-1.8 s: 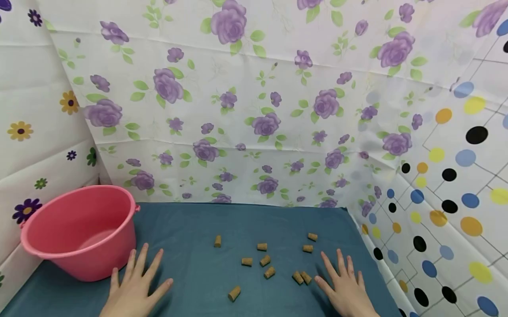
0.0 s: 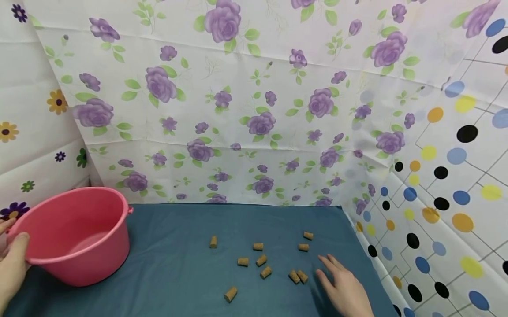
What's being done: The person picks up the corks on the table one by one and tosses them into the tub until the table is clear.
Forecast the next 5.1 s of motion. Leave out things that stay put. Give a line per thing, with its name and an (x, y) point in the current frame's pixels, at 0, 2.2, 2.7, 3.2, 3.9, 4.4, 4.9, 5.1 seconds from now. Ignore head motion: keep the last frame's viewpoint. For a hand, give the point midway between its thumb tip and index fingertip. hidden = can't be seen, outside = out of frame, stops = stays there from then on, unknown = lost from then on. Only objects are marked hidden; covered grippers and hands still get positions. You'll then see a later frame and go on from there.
pink plastic tub: (71, 235) hidden hidden (98, 238) (124, 238) (138, 238) (139, 238) (142, 240)
right hand: (310, 261) (306, 264) (304, 265) (300, 262) (289, 253) (284, 244) (282, 234) (282, 231)

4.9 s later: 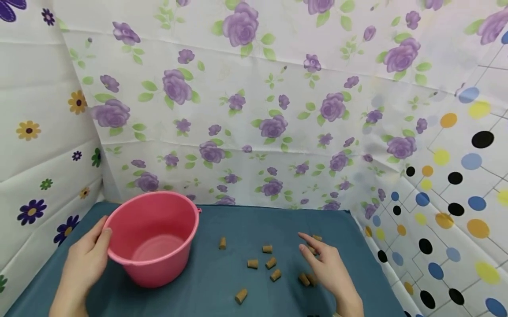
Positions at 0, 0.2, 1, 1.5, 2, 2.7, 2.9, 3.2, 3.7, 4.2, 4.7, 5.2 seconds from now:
pink plastic tub: (152, 238) (154, 240) (152, 238) (152, 239) (157, 241) (161, 244) stops
brown cork: (275, 275) (275, 275) (275, 275) (275, 275) (275, 275) (275, 275) (275, 275) (275, 275) (277, 279) (278, 280) (278, 274) (276, 258)
left hand: (107, 216) (109, 217) (108, 216) (108, 217) (116, 219) (121, 218) stops
right hand: (294, 236) (294, 233) (298, 249) (287, 256) (278, 259) (274, 266) (274, 270) (276, 272) (276, 276) (277, 278) (275, 275) (271, 259)

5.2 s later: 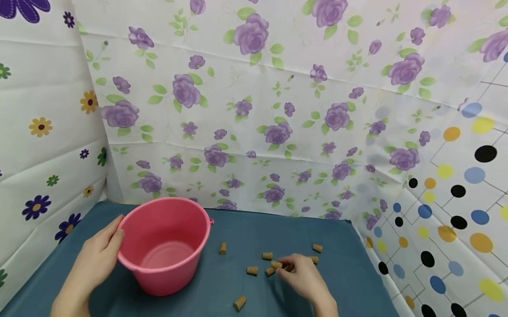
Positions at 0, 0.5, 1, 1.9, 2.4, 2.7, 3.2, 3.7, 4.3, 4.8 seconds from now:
brown cork: (276, 264) (273, 258) (263, 245) (230, 226) (210, 225) (198, 225) (179, 225) (166, 229) (159, 230) (155, 228)
right hand: (271, 264) (268, 257) (259, 245) (227, 226) (208, 225) (198, 225) (179, 225) (166, 229) (158, 232) (157, 237)

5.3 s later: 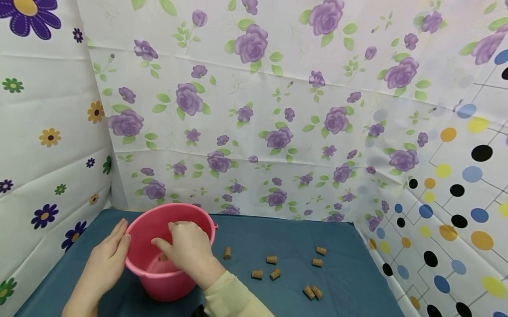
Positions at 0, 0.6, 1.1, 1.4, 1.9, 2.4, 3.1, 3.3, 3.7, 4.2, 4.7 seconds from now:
right hand: (160, 236) (163, 231) (168, 230) (180, 230) (216, 226) (236, 240) (252, 269) (253, 272) (251, 284) (244, 295) (243, 303)

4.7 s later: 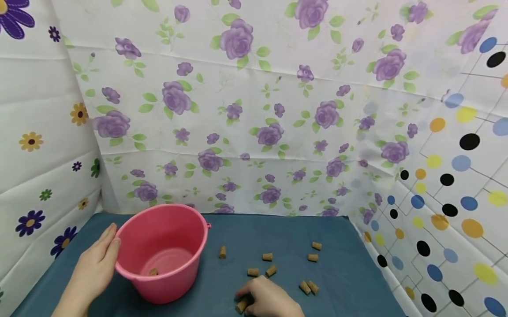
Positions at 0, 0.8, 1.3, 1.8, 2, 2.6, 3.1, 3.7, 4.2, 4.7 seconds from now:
brown cork: (242, 305) (242, 306) (240, 304) (243, 291) (245, 284) (264, 259) (272, 252) (264, 238) (240, 232) (216, 233)
right hand: (238, 302) (239, 303) (236, 302) (237, 290) (240, 283) (259, 260) (267, 251) (259, 237) (237, 231) (214, 232)

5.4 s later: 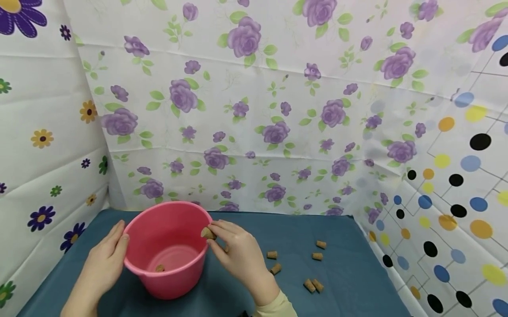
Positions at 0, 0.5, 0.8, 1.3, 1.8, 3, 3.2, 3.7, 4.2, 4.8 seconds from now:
brown cork: (207, 233) (197, 239) (196, 241) (192, 242) (186, 243) (169, 250) (166, 245) (164, 238) hidden hidden
right hand: (206, 232) (196, 237) (194, 239) (189, 241) (184, 241) (165, 249) (164, 245) (163, 238) stops

